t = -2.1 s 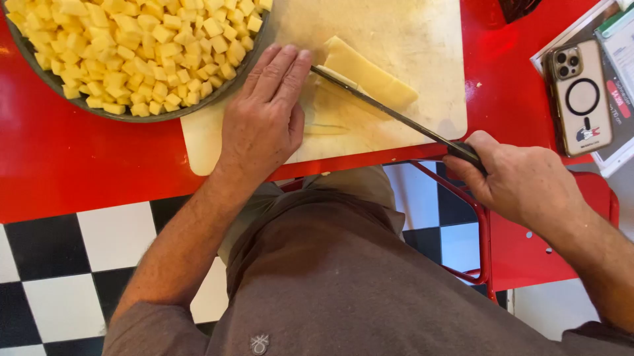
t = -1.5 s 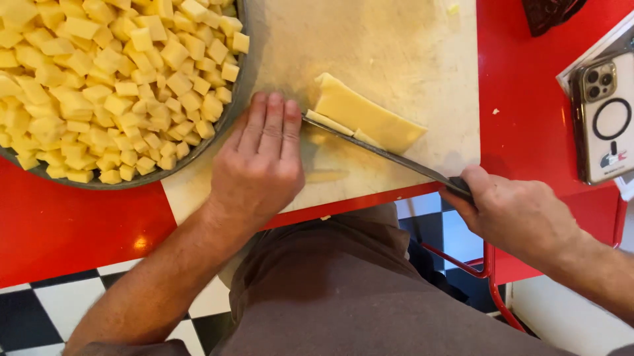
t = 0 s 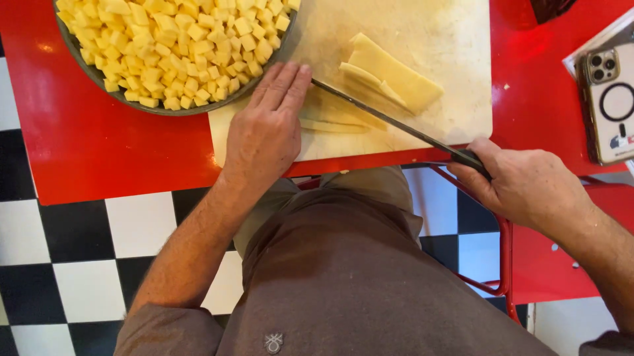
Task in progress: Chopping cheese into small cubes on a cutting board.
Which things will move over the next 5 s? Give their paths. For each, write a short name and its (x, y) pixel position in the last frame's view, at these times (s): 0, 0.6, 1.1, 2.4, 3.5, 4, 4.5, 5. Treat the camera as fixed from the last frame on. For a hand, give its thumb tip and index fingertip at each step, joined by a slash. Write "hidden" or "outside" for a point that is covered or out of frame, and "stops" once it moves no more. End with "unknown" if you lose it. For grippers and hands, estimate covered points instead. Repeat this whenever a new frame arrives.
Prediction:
large black kitchen knife: (398, 124) (396, 129) (437, 85) (424, 115) (416, 115) (403, 102) (408, 117) (400, 122)
cheese slice: hidden hidden hidden hidden (369, 80) (370, 100) (345, 98) (350, 113)
left hand: (288, 106)/(303, 67) (289, 103)/(303, 65) (314, 117)/(317, 97) (308, 94)/(332, 45) (313, 86)/(315, 32) (340, 94)/(324, 81) (310, 88)/(307, 64) (290, 107)/(302, 71)
right hand: (454, 173)/(470, 154) (450, 163)/(455, 164) (480, 143)/(482, 167) (477, 165)/(509, 153) (461, 158)/(464, 185) (438, 168)/(441, 179) (467, 176)/(486, 167) (453, 165)/(481, 146)

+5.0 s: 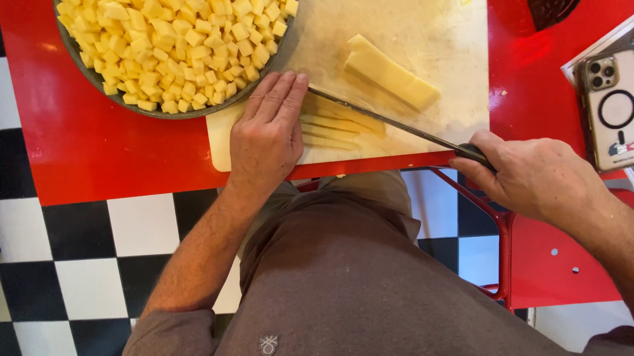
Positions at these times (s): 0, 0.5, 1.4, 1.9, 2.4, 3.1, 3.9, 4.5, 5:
large black kitchen knife: (399, 125) (392, 139) (410, 99) (432, 92) (427, 106) (408, 128) (444, 95) (443, 125) (420, 133)
bunch of cheese strips: (329, 132) (329, 132) (353, 136) (356, 116) (357, 131) stops
cheese slice: hidden hidden hidden hidden hidden hidden (447, 85) (433, 124) (433, 124)
left hand: (289, 110)/(301, 75) (294, 119)/(300, 92) (341, 151)/(350, 110) (346, 137)/(344, 102) (320, 89)/(345, 36) (315, 85)/(326, 56) (397, 68)/(377, 46) (354, 83)/(358, 51) (327, 106)/(350, 68)
right hand: (454, 168)/(481, 148) (442, 180)/(469, 165) (464, 138)/(475, 170) (489, 135)/(478, 172) (486, 158)/(513, 154) (466, 168)/(497, 156) (475, 160)/(470, 171) (496, 189)/(516, 183) (480, 185)/(500, 179)

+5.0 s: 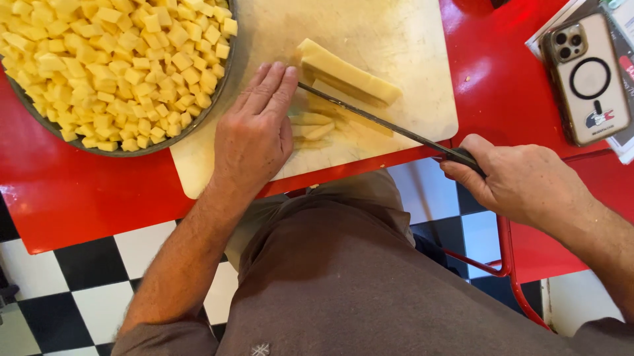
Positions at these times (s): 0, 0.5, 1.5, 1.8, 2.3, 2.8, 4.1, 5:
large black kitchen knife: (384, 124) (380, 134) (389, 115) (384, 109) (426, 59) (449, 71) (396, 93) (364, 112)
bunch of cheese strips: (311, 129) (311, 129) (311, 129) (311, 129) (306, 119) (271, 125) (315, 110) (317, 103)
left hand: (276, 110)/(291, 69) (276, 107)/(286, 68) (270, 92)/(283, 53) (305, 100)/(325, 70) (285, 126)/(279, 104) (374, 115)/(372, 112) (306, 132)/(316, 99) (337, 113)/(310, 85)
right hand: (449, 171)/(472, 161) (435, 169)/(440, 178) (442, 158)/(440, 149) (446, 151)/(457, 181) (460, 115)/(464, 138) (479, 146)/(467, 154) (447, 160)/(459, 166) (415, 175)/(443, 171)

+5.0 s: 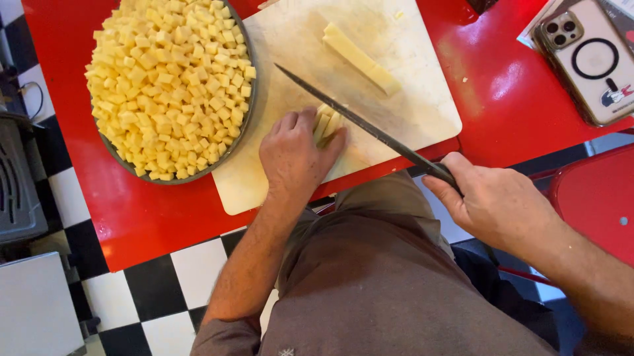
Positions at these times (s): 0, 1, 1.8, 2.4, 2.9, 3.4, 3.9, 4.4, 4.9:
large black kitchen knife: (369, 128) (381, 120) (368, 139) (359, 130) (366, 138) (368, 112) (358, 131) (361, 135) (378, 126)
bunch of cheese strips: (325, 124) (330, 127) (325, 141) (317, 127) (317, 143) (316, 133) (321, 132) (319, 145) (333, 132)
small pile of cheese cubes: hidden hidden (327, 106) (327, 106) (327, 106) (331, 74) (332, 99) (332, 99) (339, 86)
left hand: (343, 131)/(316, 110) (331, 141)/(315, 115) (299, 124)/(299, 89) (323, 137)/(310, 117) (286, 120)/(294, 92) (328, 153)/(298, 116) (338, 144)/(309, 114) (280, 122)/(289, 88) (322, 145)/(318, 121)
right hand: (424, 183)/(454, 177) (432, 177)/(443, 167) (421, 184)/(446, 174) (421, 182)/(446, 171) (420, 183)/(444, 173) (423, 164)/(434, 157) (422, 182)/(446, 170) (419, 184)/(446, 176) (432, 174)/(424, 163)

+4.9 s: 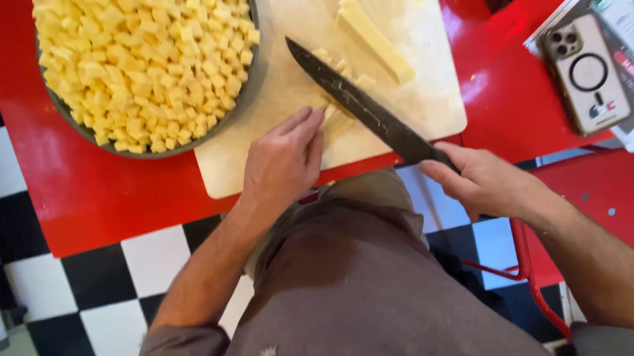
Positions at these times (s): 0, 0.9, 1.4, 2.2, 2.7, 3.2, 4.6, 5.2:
large black kitchen knife: (374, 117) (359, 130) (371, 106) (350, 139) (359, 123) (351, 145) (341, 144) (350, 129)
bunch of cheese strips: (332, 119) (319, 129) (324, 117) (312, 135) (312, 135) (312, 135) (312, 135) (294, 143)
small pile of cheese cubes: (343, 69) (347, 67) (356, 62) (351, 71) stops
left hand: (321, 130)/(320, 104) (277, 108)/(295, 75) (327, 131)/(320, 115) (281, 122)/(289, 86) (305, 124)/(297, 97) (269, 128)/(285, 98) (264, 132)/(271, 101) (304, 151)/(288, 140)
right hand: (426, 170)/(416, 159) (414, 181)/(436, 171) (420, 169)/(429, 169) (410, 192)/(431, 181) (414, 179)/(431, 171) (412, 197)/(431, 184) (405, 195)/(427, 187) (410, 190)/(431, 183)

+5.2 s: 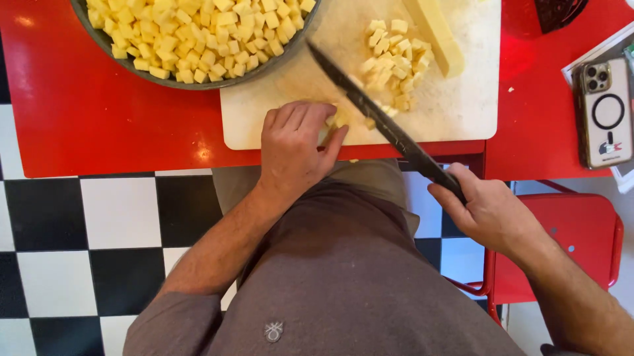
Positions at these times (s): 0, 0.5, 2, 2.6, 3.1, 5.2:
large black kitchen knife: (381, 121) (371, 141) (451, 102) (483, 93) (510, 86) hidden
small pile of cheese cubes: (394, 61) (394, 61) (396, 98) (394, 88) stops
left hand: (342, 130)/(331, 114) (341, 132)/(326, 90) (368, 74)/(389, 56) (419, 69)/(468, 33) (397, 34)/(410, 3) (273, 54)/(258, 23)
right hand: (431, 191)/(450, 188) (429, 198)/(449, 189) (506, 129)/(495, 166) (515, 132)/(541, 108) (556, 133)/(587, 115) unknown

